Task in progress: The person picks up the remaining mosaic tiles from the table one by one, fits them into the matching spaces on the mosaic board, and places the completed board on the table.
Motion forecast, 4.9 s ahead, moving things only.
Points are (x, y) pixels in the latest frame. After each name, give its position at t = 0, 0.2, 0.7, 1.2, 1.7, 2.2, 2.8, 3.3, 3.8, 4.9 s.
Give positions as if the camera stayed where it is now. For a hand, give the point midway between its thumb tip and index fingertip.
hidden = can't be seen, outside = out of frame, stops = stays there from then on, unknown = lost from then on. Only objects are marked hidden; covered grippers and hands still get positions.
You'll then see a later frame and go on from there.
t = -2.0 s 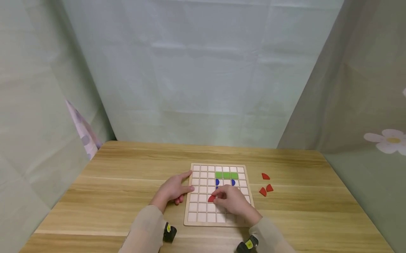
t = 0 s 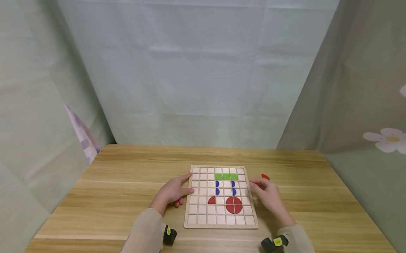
red quarter-circle tile: hidden hidden (263, 193) (263, 193) (262, 193) (262, 191) (262, 190) (261, 189) (259, 189) (244, 195)
left hand: (186, 182) (186, 182) (186, 182) (186, 182) (185, 183) (185, 189) (185, 191) (186, 192) stops
right hand: (244, 183) (247, 183) (256, 185) (255, 189) (254, 191) (253, 193) (254, 193) (252, 190) (250, 191) (236, 192)

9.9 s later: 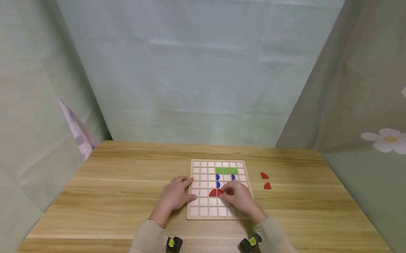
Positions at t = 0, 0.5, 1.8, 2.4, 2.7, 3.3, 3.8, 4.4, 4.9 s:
right hand: (213, 195) (214, 193) (250, 174) (256, 181) (256, 182) (255, 182) (254, 186) (251, 182) (249, 182)

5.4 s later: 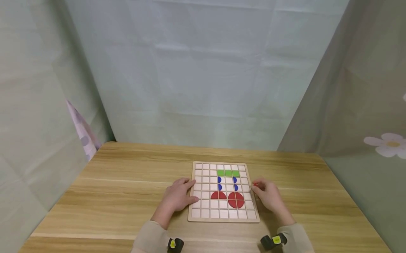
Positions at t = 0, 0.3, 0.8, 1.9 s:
red quarter-circle tile: (256, 185) (254, 185) (249, 187) (234, 193)
right hand: (245, 185) (245, 184) (242, 187) (228, 192)

